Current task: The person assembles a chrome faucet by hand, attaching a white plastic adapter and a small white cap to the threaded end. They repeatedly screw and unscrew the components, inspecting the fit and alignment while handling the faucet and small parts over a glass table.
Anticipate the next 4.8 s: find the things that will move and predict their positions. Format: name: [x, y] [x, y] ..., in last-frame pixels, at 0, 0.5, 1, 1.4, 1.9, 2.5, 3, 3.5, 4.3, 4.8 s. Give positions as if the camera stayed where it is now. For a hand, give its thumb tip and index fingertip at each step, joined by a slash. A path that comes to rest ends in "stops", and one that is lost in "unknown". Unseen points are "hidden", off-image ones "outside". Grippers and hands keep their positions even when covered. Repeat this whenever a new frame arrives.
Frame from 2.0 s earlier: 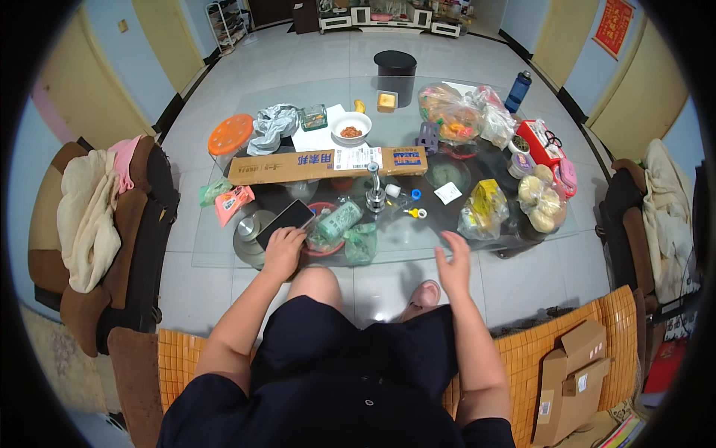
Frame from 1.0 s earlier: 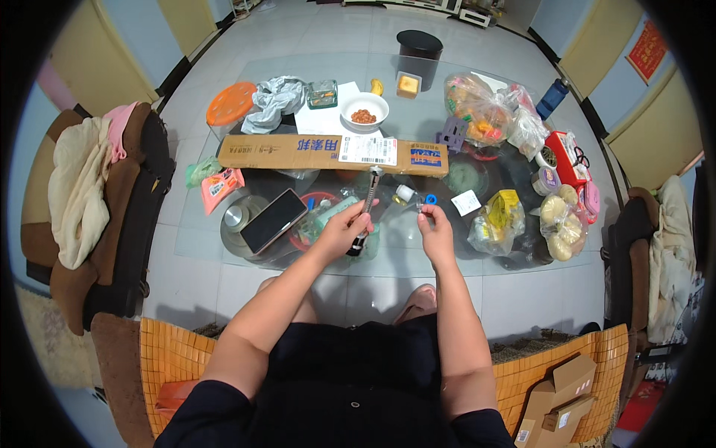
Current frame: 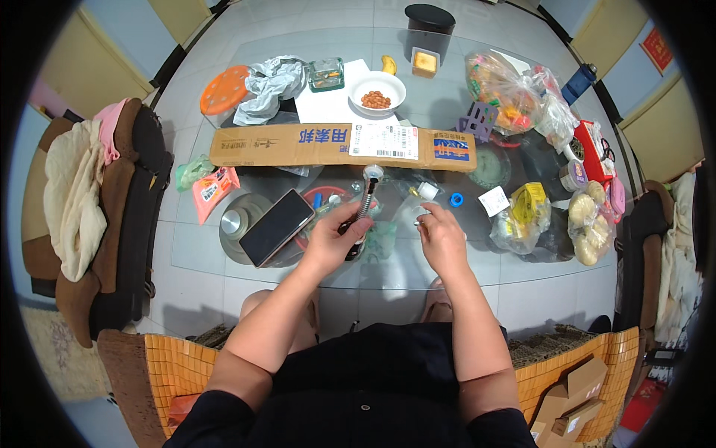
chrome faucet with flexible neck: [364, 211] [370, 215] [377, 217] [383, 218] [391, 219] [391, 240] [383, 226] [391, 233] [403, 263] [401, 270]
white plastic adapter: [427, 192] [427, 192] [429, 188] [429, 198] [446, 195] [445, 196] [443, 213] [438, 213] [446, 213] [454, 212]
metal hose clamp with yellow key: [430, 209] [415, 216] stops
left hand: [367, 222]/[369, 204] [373, 230]/[374, 213] [376, 232]/[379, 217] [379, 232]/[384, 217] [388, 237]/[388, 220] [391, 252]/[396, 238] [377, 236]/[377, 219] [381, 244]/[386, 224] [398, 265]/[414, 260] [396, 261]/[424, 273]
right hand: [422, 226]/[422, 222] [430, 197]/[435, 172] [430, 197]/[433, 176] [422, 212]/[434, 183] [462, 196]/[444, 177] [462, 198]/[448, 176] [446, 223]/[446, 196] [436, 225]/[439, 191] [462, 221]/[446, 190] [473, 220]/[462, 190]

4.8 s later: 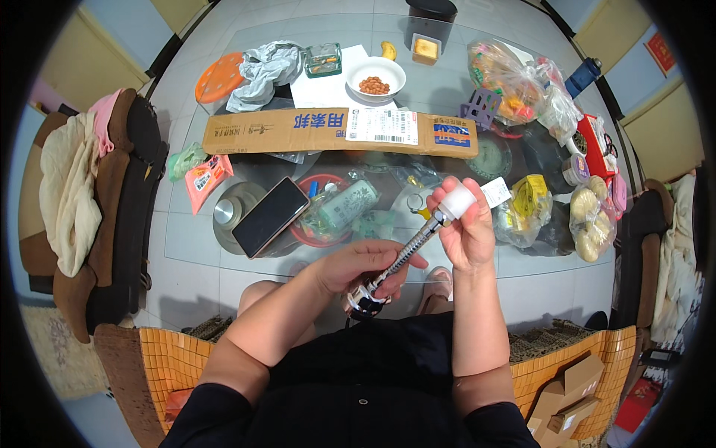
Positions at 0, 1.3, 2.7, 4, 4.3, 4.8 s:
chrome faucet with flexible neck: [399, 261] [403, 235] [404, 255] [408, 229] [406, 282] [408, 228]
white plastic adapter: [456, 203] [441, 190] [451, 195] [446, 199] [450, 225] [444, 207]
left hand: [394, 253]/[424, 266] [404, 241]/[411, 230] [407, 247]/[427, 251] [413, 241]/[402, 241] [413, 256]/[418, 284] [407, 239]/[396, 233]
right hand: [476, 212]/[465, 179] [452, 186]/[444, 167] [473, 192]/[441, 158] [457, 195]/[438, 185] [483, 218]/[435, 201] [438, 206]/[431, 193]

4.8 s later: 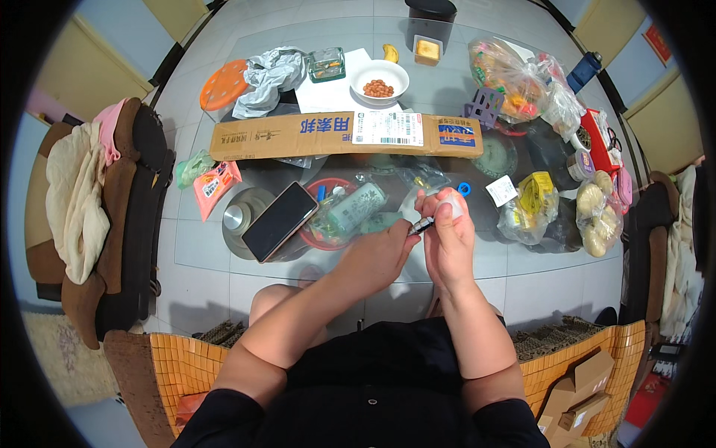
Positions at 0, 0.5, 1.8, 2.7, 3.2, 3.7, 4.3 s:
chrome faucet with flexible neck: [415, 228] [401, 275] [360, 230] [374, 228] [372, 230] [355, 211] [360, 229]
white plastic adapter: [450, 206] [456, 221] [372, 166] [427, 226] [423, 226] [390, 185] [387, 225]
small white ring cap: hidden [471, 227] [466, 224] [458, 220] [451, 216] [473, 211] [473, 210]
left hand: [415, 240]/[403, 234] [425, 254]/[416, 269] [366, 202]/[374, 213] [388, 238]/[393, 221] [389, 239]/[391, 220] [369, 213]/[372, 205] [379, 234]/[388, 223]
right hand: [444, 205]/[437, 193] [443, 205]/[438, 235] [464, 236]/[463, 216] [441, 240]/[442, 214] [452, 226]/[453, 204] [473, 219]/[474, 206] [463, 210]/[477, 184]

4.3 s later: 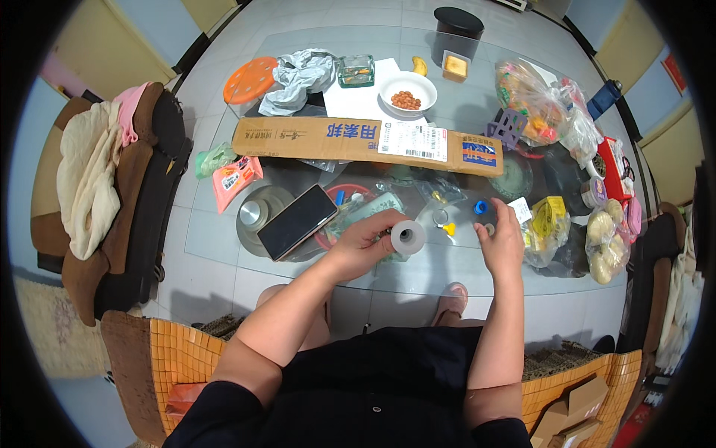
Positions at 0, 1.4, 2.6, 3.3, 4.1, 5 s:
chrome faucet with flexible neck: [380, 237] [393, 258] [426, 274] [346, 315] [344, 418] [404, 265]
white plastic adapter: [407, 236] [421, 193] [453, 267] [459, 313] outside [495, 256]
metal hose clamp with yellow key: [445, 223] [447, 211] stops
left hand: [398, 245]/[409, 234] [405, 224]/[425, 234] [438, 276]/[421, 284] [423, 337]/[394, 322] [407, 427]/[387, 422] [421, 268]/[431, 262]
right hand: [480, 228]/[495, 204] [444, 213]/[442, 205] [451, 250]/[454, 257] [461, 281]/[454, 304] outside/[444, 415] [487, 267]/[491, 240]

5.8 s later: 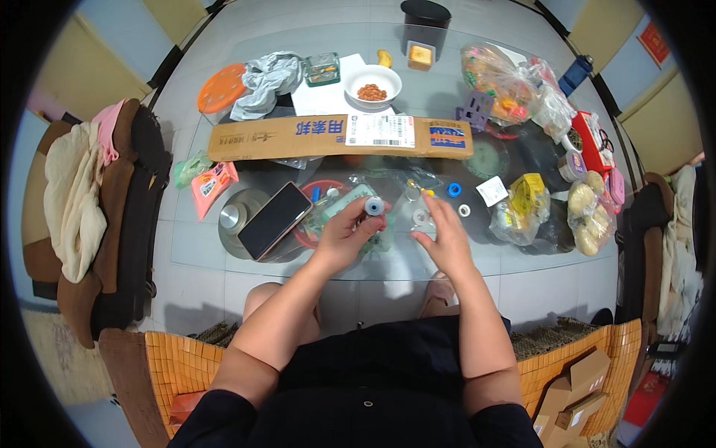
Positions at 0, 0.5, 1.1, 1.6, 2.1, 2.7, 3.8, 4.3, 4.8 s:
chrome faucet with flexible neck: [367, 215] [367, 213] [381, 231] [366, 234] [357, 234] [355, 233] stops
small white ring cap: [464, 209] [459, 205] [439, 219] [424, 227] [416, 228] stops
left hand: [377, 220]/[383, 209] [379, 219]/[386, 206] [396, 241]/[405, 211] [395, 243]/[396, 223] [393, 243]/[395, 222] [394, 245]/[397, 223] [392, 245]/[398, 226] stops
right hand: [417, 232]/[424, 200] [467, 215]/[460, 201] [447, 225]/[437, 204] [427, 239]/[425, 212] [417, 241]/[416, 217] [415, 242]/[418, 223] [415, 233]/[418, 218] [411, 239]/[414, 219] [411, 244]/[413, 224]

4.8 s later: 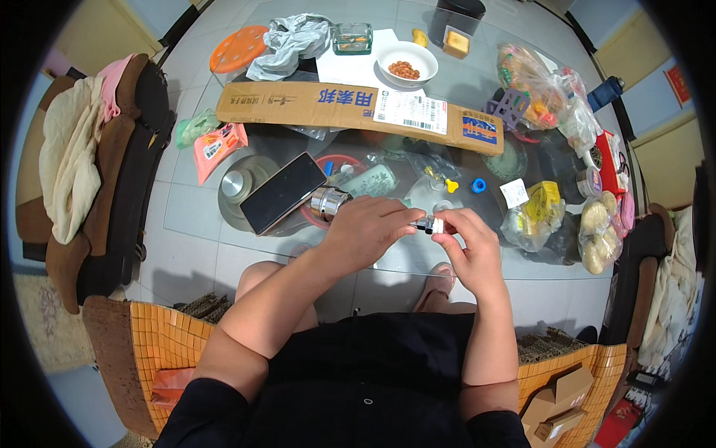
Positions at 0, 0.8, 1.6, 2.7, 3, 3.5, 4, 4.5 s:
chrome faucet with flexible neck: [373, 215] [372, 216] [376, 220] [398, 230] [408, 232] [420, 228] [425, 226] [425, 220]
small white ring cap: [437, 225] [437, 226] [441, 224] [454, 230] [461, 232] [471, 229] [474, 227] [476, 224]
black smartphone: [283, 193] [283, 193] [283, 193] [283, 193] [293, 183] [248, 183] [217, 191] [196, 186]
left hand: [410, 234]/[422, 213] [412, 235]/[423, 215] [414, 236]/[423, 215] [350, 207]/[339, 158] [294, 212]/[275, 155] [255, 204]/[223, 161] [225, 207]/[192, 172] [205, 195]/[168, 165]
right hand: [434, 237]/[439, 216] [433, 238]/[440, 218] [435, 222]/[444, 216] [436, 239]/[441, 219] [444, 241]/[448, 222] [455, 236]/[459, 218] [459, 234]/[463, 217] [460, 231]/[465, 214]

